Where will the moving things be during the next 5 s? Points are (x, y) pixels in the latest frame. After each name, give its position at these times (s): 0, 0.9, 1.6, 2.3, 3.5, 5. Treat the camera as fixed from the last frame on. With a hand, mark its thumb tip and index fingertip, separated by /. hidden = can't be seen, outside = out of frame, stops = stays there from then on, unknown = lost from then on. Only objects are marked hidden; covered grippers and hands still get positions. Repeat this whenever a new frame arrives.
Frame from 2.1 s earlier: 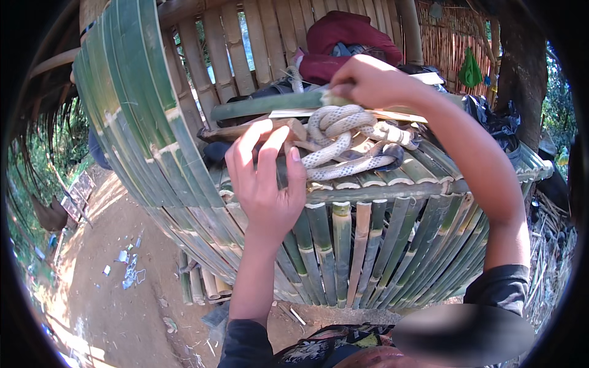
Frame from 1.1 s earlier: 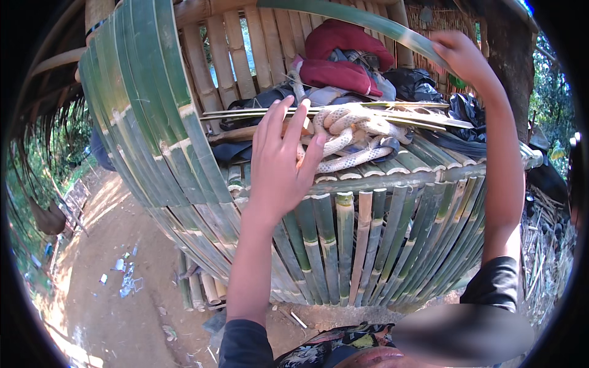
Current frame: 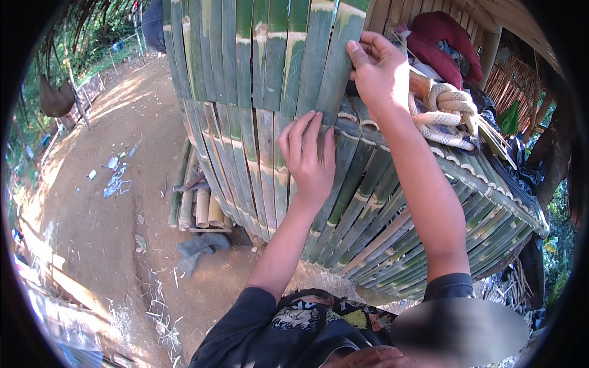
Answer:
green bamboo slat: (351, 14) (355, 2) (354, 11) (357, 5) stops

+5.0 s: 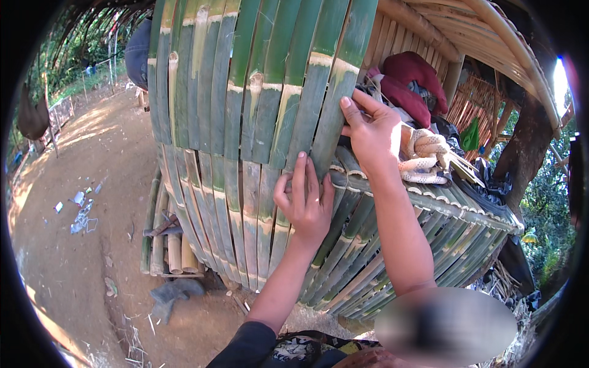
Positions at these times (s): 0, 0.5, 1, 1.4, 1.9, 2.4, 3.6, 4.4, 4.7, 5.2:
green bamboo slat: (350, 55) (349, 56) (349, 60) (350, 55) (352, 55) (355, 47) (347, 58) (346, 47) (352, 35) (354, 35)
left hand: (322, 177)/(309, 161) (322, 176)/(309, 160) (316, 191)/(302, 171) (335, 141)/(331, 108) (336, 117)/(336, 84) (349, 66)/(354, 30) outside (243, 365)/(237, 359) outside (219, 367)/(209, 360)
right hand: (342, 100)/(343, 93) (342, 97)/(344, 88) (342, 95)/(348, 89) (341, 101)/(347, 91) (343, 104)/(348, 92) (342, 106)/(344, 93) (331, 59)/(343, 21) (317, 48)/(330, 13) (320, 53)/(335, 17) (320, 57)/(337, 20)

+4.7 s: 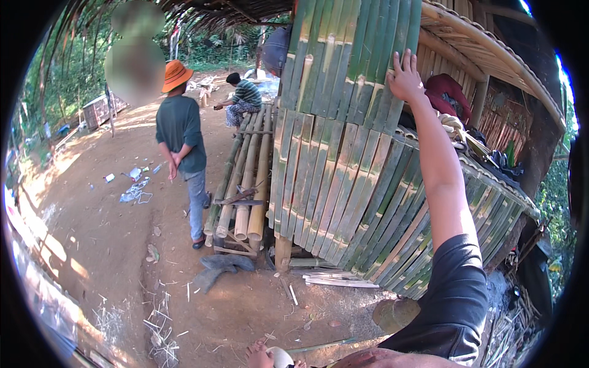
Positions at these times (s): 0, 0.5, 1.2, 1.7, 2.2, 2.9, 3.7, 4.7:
green bamboo slat: (406, 63) (407, 63) (408, 62) (401, 75) (397, 82) (399, 77) (389, 48) (386, 51)
left hand: (274, 346)/(266, 344) (260, 327)/(251, 319) (245, 338)/(240, 334) (271, 286)/(271, 284) (396, 38)/(395, 22) (416, 32)/(413, 10) (408, 25)/(413, 8) (407, 25)/(410, 7)
right hand: (389, 72)/(397, 51) (389, 74)/(398, 53) (387, 73)/(398, 49) (380, 73)/(395, 51) (393, 72)/(405, 53) (378, 81)/(396, 62) (514, 172)/(511, 171) (504, 174)/(503, 173)

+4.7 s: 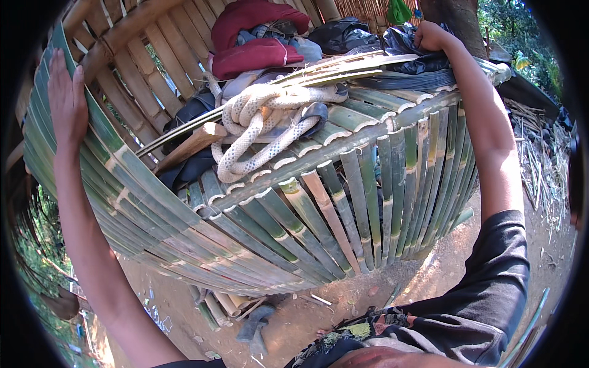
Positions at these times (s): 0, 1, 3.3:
green bamboo slat: (97, 124) (130, 125) (138, 120)
left hand: (76, 68)/(61, 47) (65, 42)/(61, 49) (181, 173)/(149, 152)

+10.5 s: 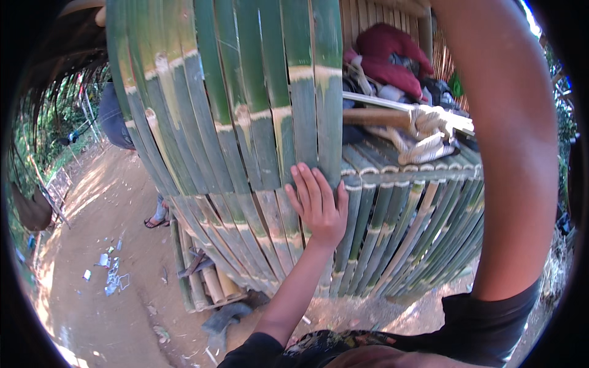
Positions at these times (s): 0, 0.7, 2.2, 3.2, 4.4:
left hand: (340, 183)/(315, 166) outside unknown

